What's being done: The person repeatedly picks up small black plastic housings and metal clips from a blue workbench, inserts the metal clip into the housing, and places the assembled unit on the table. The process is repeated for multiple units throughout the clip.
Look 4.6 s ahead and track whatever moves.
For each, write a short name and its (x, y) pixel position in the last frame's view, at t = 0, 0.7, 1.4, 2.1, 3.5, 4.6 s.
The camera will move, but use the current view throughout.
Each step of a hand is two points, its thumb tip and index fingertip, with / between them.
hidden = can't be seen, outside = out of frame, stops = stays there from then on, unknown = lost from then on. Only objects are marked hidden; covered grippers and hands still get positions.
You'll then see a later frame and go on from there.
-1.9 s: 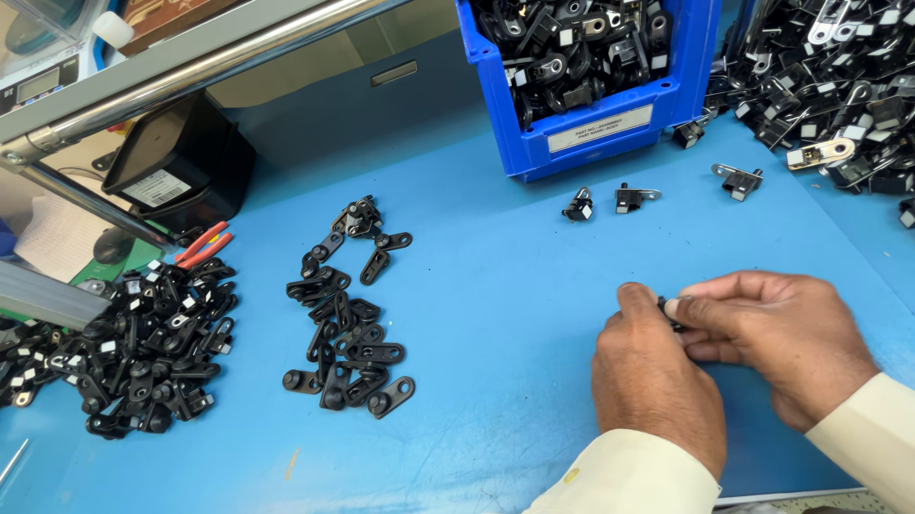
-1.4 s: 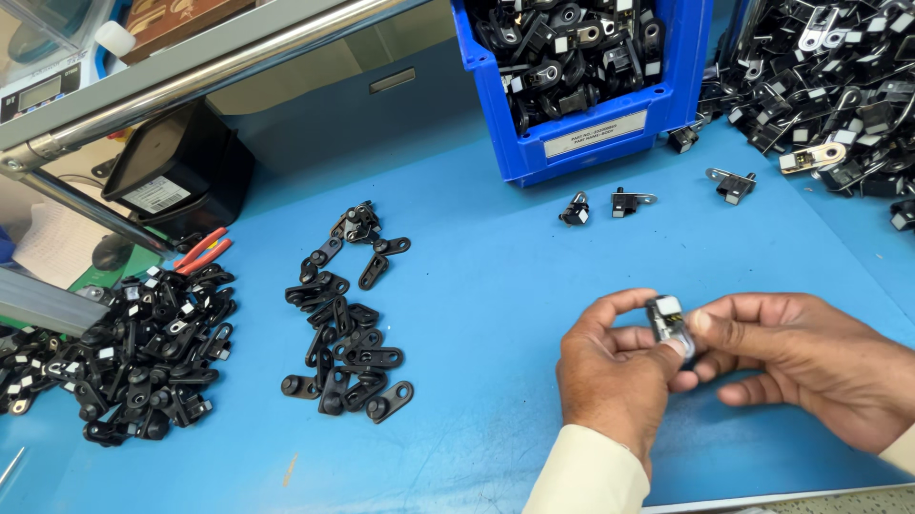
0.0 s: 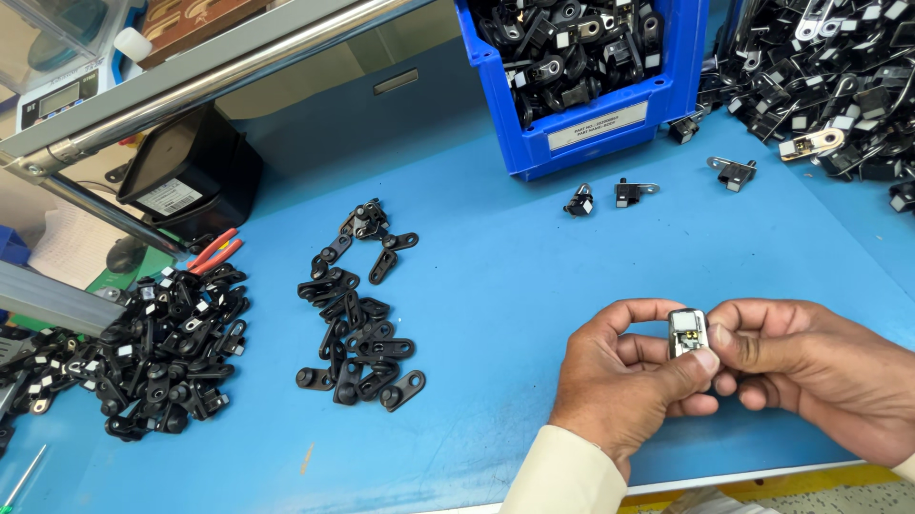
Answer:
metal clip with black and white block: (688, 336) (688, 347) (702, 332) (694, 323) (729, 322) (769, 346)
black oblong plastic housing: (689, 344) (683, 343) (697, 331) (694, 326) (724, 323) (765, 338)
left hand: (704, 356)/(682, 321) (694, 371)/(668, 325) (702, 354)/(685, 311) (701, 342)/(683, 306) (706, 300)/(704, 315) (747, 341)/(739, 337)
right hand: (712, 331)/(704, 355) (728, 355)/(726, 358) (740, 342)/(726, 353) (737, 346)/(727, 345) (772, 328)/(756, 325) (812, 347)/(801, 346)

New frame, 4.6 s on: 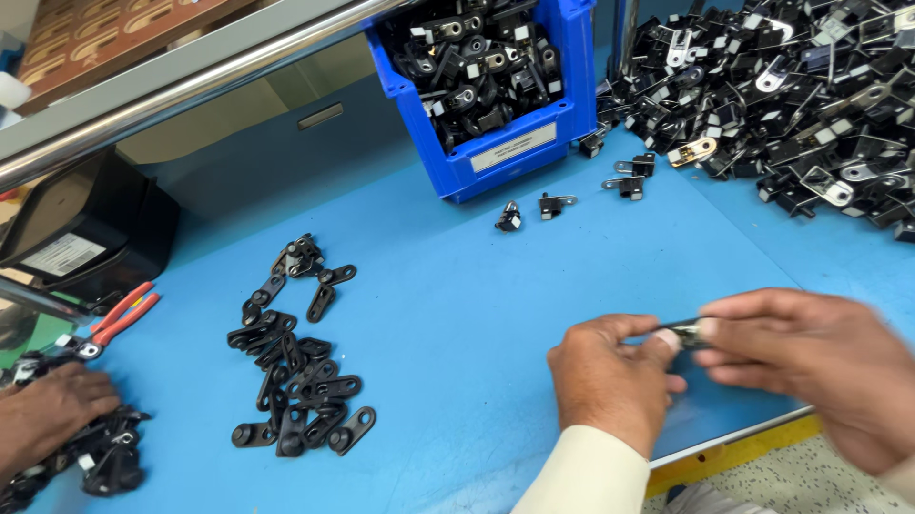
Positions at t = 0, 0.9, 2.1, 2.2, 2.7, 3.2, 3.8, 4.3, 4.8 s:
metal clip with black and white block: (509, 217) (509, 217) (577, 322) (569, 332) (602, 315) (604, 330) (603, 318) (595, 320) (584, 328)
black oblong plastic housing: (352, 430) (363, 422) (517, 362) (515, 362) (587, 344) (592, 338) (594, 323) (585, 322) (574, 331)
left hand: (666, 334)/(659, 331) (365, 444)/(352, 400) (504, 368)/(493, 349) (503, 363)/(495, 351) (562, 332)/(559, 326) (597, 344)/(583, 338) (598, 338)/(578, 312) (590, 333)/(563, 322) (589, 347)/(559, 320)
right hand: (720, 331)/(713, 331) (739, 510)/(733, 503) (590, 336)/(585, 305) (580, 341)/(576, 313) (626, 331)/(617, 299) (618, 345)/(622, 312) (614, 325)/(607, 306) (605, 309)/(598, 308) (586, 315)/(581, 311)

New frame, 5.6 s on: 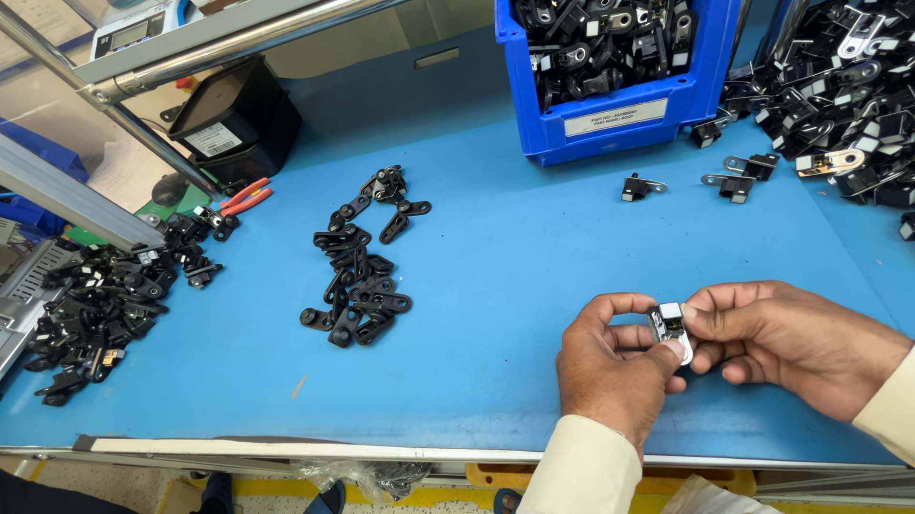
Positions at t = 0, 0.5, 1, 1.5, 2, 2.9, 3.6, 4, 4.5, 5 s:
metal clip with black and white block: (671, 330) (669, 344) (666, 343) (675, 323) (672, 324) (662, 298) (703, 329) (713, 321) (720, 316) (725, 322)
black oblong plastic housing: (666, 334) (664, 347) (662, 340) (668, 327) (670, 327) (665, 300) (701, 323) (707, 317) (717, 311) (721, 317)
left hand: (679, 349)/(653, 310) (674, 362)/(654, 323) (657, 358)/(648, 320) (672, 344)/(651, 304) (676, 340)/(657, 306) (669, 312)/(631, 287) (704, 316)/(689, 300) (707, 309)/(686, 300) (723, 310)/(692, 300) (725, 318)/(691, 314)
right hand: (687, 312)/(684, 338) (688, 330)/(692, 356) (706, 347)/(702, 353) (709, 352)/(697, 360) (711, 345)/(698, 341) (720, 350)/(713, 331) (741, 334)/(729, 346) (760, 326)/(742, 319) (760, 318)/(744, 325) (749, 316)/(728, 339)

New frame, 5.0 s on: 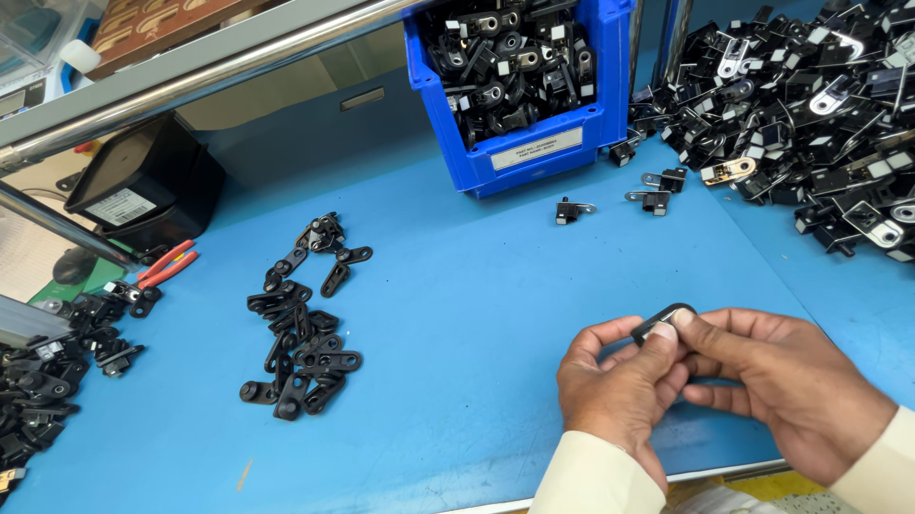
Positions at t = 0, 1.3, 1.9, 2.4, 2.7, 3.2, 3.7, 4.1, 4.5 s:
metal clip with black and white block: (665, 326) (661, 328) (671, 327) (699, 321) (739, 379) hidden hidden hidden hidden
black oblong plastic housing: (661, 321) (658, 330) (668, 330) (697, 326) (737, 385) hidden hidden hidden hidden
bunch of black plastic housings: (299, 370) (299, 370) (299, 370) (299, 370) (299, 370) (299, 370) (299, 370) (414, 306) (419, 318)
left hand: (663, 325)/(633, 324) (659, 334)/(646, 336) (676, 360)/(646, 322) (692, 365)/(666, 324) (703, 416)/(692, 396) outside (296, 369)/(235, 370) (466, 298)/(422, 276) (457, 304)/(421, 282)
right hand: (685, 316)/(671, 340) (686, 350)/(676, 359) (701, 323)/(683, 329) (730, 314)/(713, 309) (775, 376)/(767, 366) (697, 479)/(688, 457) unknown

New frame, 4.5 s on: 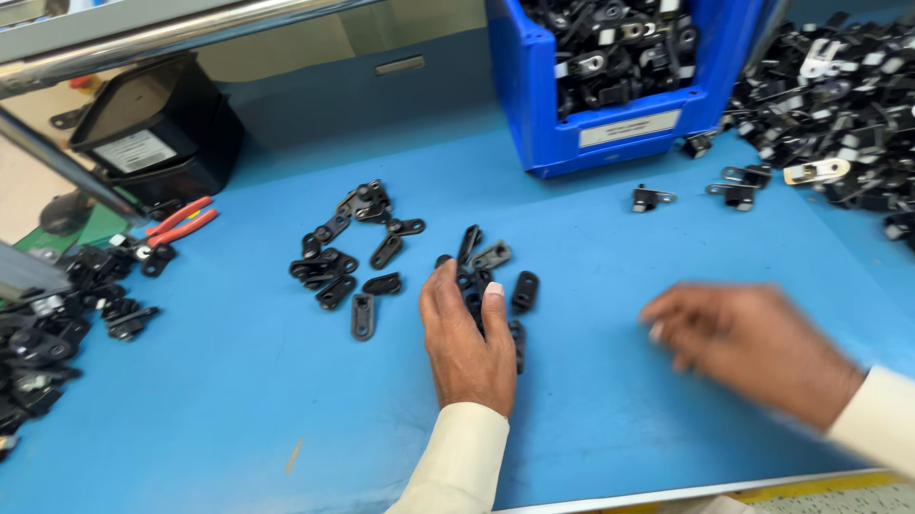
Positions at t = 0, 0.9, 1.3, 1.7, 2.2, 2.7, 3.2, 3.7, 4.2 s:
metal clip with black and white block: (650, 198) (696, 270) (752, 292) (743, 291) (737, 284) (690, 310) (675, 308) (674, 301) (672, 295)
black oblong plastic housing: hidden hidden (589, 299) (619, 318) (636, 322) (644, 329) (641, 322) (632, 315) (624, 309)
bunch of black plastic housings: (489, 293) (476, 277) (468, 297) stops
left hand: (491, 286)/(452, 261) (509, 300)/(498, 292) (563, 301)/(571, 286) (601, 320)/(583, 296) (608, 311)/(607, 309) (631, 327)/(618, 336) (640, 337)/(616, 334) (642, 341)/(633, 325) (639, 321)/(609, 308)
right hand: (667, 324)/(653, 319) (696, 285)/(692, 255) (734, 314)/(736, 285) (723, 318)/(723, 284) (713, 315)/(714, 284) (668, 334)/(669, 305) (650, 339)/(649, 304) (654, 327)/(647, 308) (656, 299)/(648, 309)

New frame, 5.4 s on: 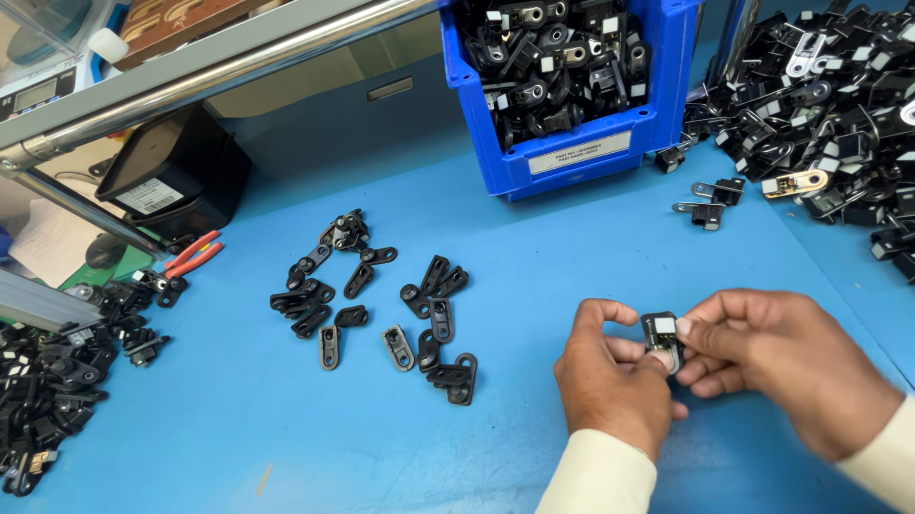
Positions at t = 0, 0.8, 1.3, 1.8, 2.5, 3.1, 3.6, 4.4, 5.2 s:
metal clip with black and white block: (663, 338) (658, 323) (661, 321) (730, 334) (767, 306) (730, 307) (729, 287) (748, 339) hidden
black oblong plastic housing: (658, 338) (656, 325) (664, 320) (718, 331) (758, 304) (720, 308) (726, 292) (732, 339) hidden
left hand: (664, 354)/(640, 321) (671, 341)/(647, 307) (683, 327)/(647, 310) (731, 325)/(688, 308) (767, 307)/(733, 288) (740, 307)/(705, 296) (705, 284)/(712, 299) (741, 361)/(730, 339) (448, 376)/(443, 351)
right hand: (693, 327)/(687, 339) (692, 347)/(687, 342) (705, 345)/(694, 337) (761, 333)/(748, 339) (801, 316)/(776, 316) (767, 319)/(762, 290) (828, 301)/(802, 296) (779, 317)/(755, 326) outside/(756, 504)

